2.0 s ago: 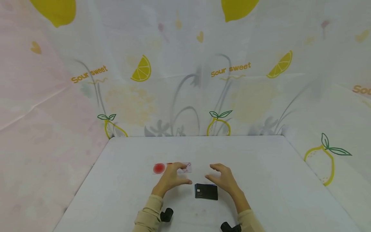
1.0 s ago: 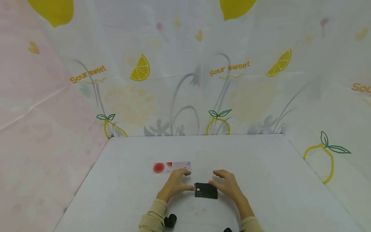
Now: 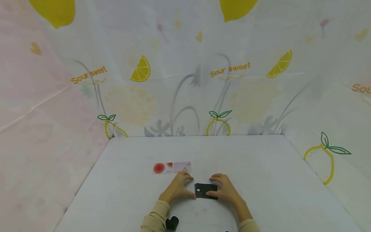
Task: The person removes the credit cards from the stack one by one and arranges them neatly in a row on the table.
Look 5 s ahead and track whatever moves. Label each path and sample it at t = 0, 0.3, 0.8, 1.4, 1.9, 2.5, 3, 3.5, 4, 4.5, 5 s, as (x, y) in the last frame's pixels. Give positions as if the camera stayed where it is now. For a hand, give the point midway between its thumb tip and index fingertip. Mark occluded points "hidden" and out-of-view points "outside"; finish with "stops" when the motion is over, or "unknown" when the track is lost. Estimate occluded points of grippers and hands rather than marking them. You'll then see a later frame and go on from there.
black credit card: (206, 191) (206, 190) (207, 190) (206, 190) (207, 191) (207, 191) (207, 191) (208, 191) (207, 187) (207, 184) (208, 179)
left hand: (192, 189) (192, 190) (193, 192) (196, 192) (196, 192) (197, 192) (196, 192) (196, 192) (196, 189) (196, 185) (197, 181)
right hand: (205, 187) (204, 188) (205, 188) (205, 189) (207, 192) (209, 192) (210, 193) (210, 193) (210, 189) (209, 185) (210, 181)

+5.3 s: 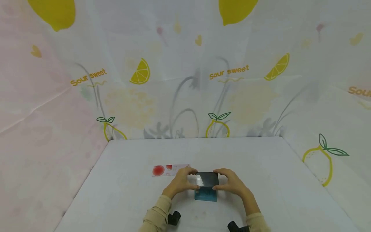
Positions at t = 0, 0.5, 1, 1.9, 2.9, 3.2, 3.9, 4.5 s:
black credit card: (208, 179) (207, 175) (205, 169) (201, 164) stops
left hand: (196, 181) (195, 176) (193, 170) stops
right hand: (210, 181) (209, 176) (207, 170) (203, 166) stops

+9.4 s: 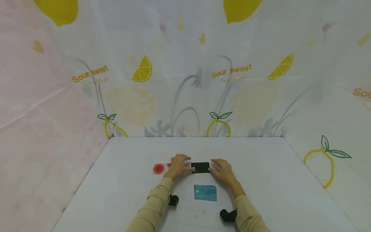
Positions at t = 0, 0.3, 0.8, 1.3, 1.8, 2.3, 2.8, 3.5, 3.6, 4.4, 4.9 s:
left hand: (189, 165) (188, 166) (188, 169) (190, 174) (190, 179) (190, 184) (190, 188) (193, 190) (193, 190) (196, 193) (196, 193)
right hand: (207, 165) (208, 166) (209, 166) (211, 169) (213, 173) (214, 180) (212, 185) (209, 188) (208, 188) (207, 191) (208, 194)

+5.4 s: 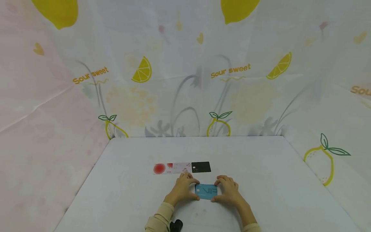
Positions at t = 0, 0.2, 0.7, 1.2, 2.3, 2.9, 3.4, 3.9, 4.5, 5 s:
light blue VIP card: (206, 191) (206, 191) (206, 191) (208, 187) (216, 177) (219, 170) (220, 166) stops
left hand: (197, 192) (197, 192) (196, 192) (198, 190) (205, 179) (208, 171) (209, 167) stops
right hand: (210, 194) (210, 194) (210, 194) (212, 189) (221, 179) (223, 171) (223, 167) stops

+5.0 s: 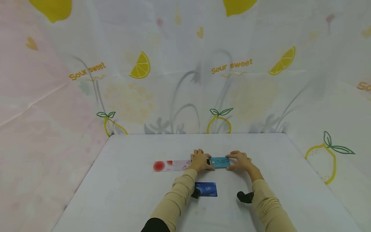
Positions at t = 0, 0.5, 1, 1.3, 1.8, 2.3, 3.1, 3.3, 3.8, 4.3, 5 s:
left hand: (210, 164) (210, 164) (210, 164) (209, 164) (209, 165) (209, 165) (209, 166) (209, 165) (209, 165) (209, 164) (201, 167)
right hand: (224, 163) (223, 163) (223, 163) (225, 163) (224, 164) (225, 165) (225, 165) (225, 165) (226, 165) (226, 165) (227, 173)

